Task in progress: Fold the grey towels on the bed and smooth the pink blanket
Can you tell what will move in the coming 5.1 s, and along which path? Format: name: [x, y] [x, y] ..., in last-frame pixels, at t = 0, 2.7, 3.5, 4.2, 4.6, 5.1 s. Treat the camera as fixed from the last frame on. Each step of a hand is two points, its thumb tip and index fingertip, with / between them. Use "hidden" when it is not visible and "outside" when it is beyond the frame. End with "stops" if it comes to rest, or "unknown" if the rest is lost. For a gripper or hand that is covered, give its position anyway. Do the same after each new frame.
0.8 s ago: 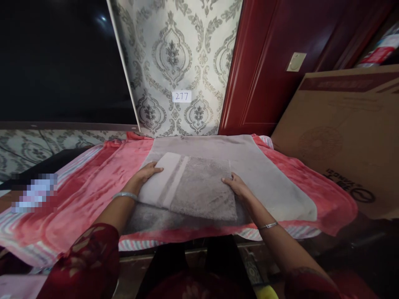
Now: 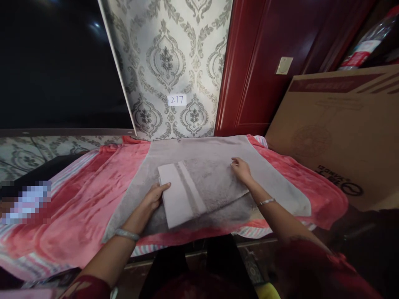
folded grey towel with white stripes: [203, 189] outside outside outside outside outside
left hand: [175, 186]/[173, 185] [333, 121]/[327, 120] outside outside outside outside

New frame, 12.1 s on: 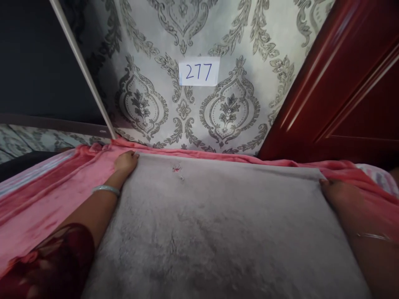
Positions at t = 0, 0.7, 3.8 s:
large plain grey towel: [218, 233] [224, 231] outside
left hand: [138, 156]/[135, 156] [139, 154]/[137, 155] outside

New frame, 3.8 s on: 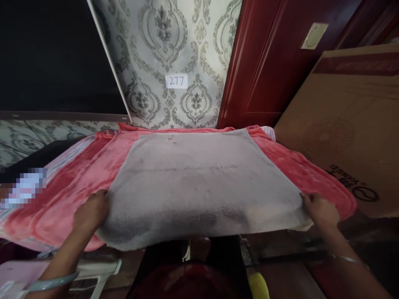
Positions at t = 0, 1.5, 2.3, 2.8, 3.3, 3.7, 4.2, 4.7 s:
large plain grey towel: [199, 179] [195, 171] stops
left hand: [104, 194]/[104, 195] [148, 141]/[145, 138] [168, 160]/[167, 153] [167, 163]/[166, 155] [162, 166]/[165, 157] [166, 164]/[167, 156] [168, 159]/[167, 154] [140, 172]/[141, 163]

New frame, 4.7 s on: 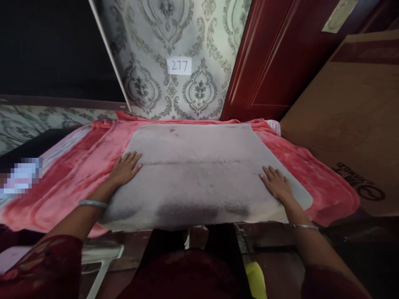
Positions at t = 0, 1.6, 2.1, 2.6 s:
large plain grey towel: [199, 169] [189, 168] [194, 165] [195, 166]
right hand: [260, 175]/[262, 168] [266, 163]/[268, 158] [270, 159]/[276, 155] unknown

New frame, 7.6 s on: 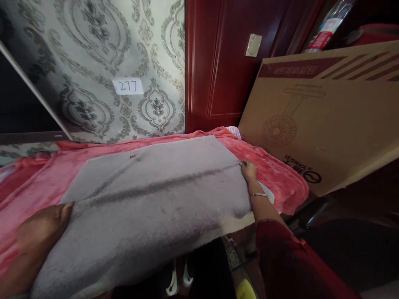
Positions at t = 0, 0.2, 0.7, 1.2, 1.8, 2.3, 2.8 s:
large plain grey towel: [165, 189] [166, 188] [168, 189] [167, 195] [167, 209] [157, 242] [150, 211]
left hand: [70, 208]/[70, 217] [71, 205]/[71, 214] [85, 211]/[86, 210] [74, 218]/[74, 218] [25, 226]/[24, 233] outside unknown
right hand: [241, 163]/[238, 161] [241, 164]/[238, 161] [231, 168]/[226, 167] [232, 170]/[227, 169] [251, 162]/[248, 161] [294, 157]/[291, 149] unknown

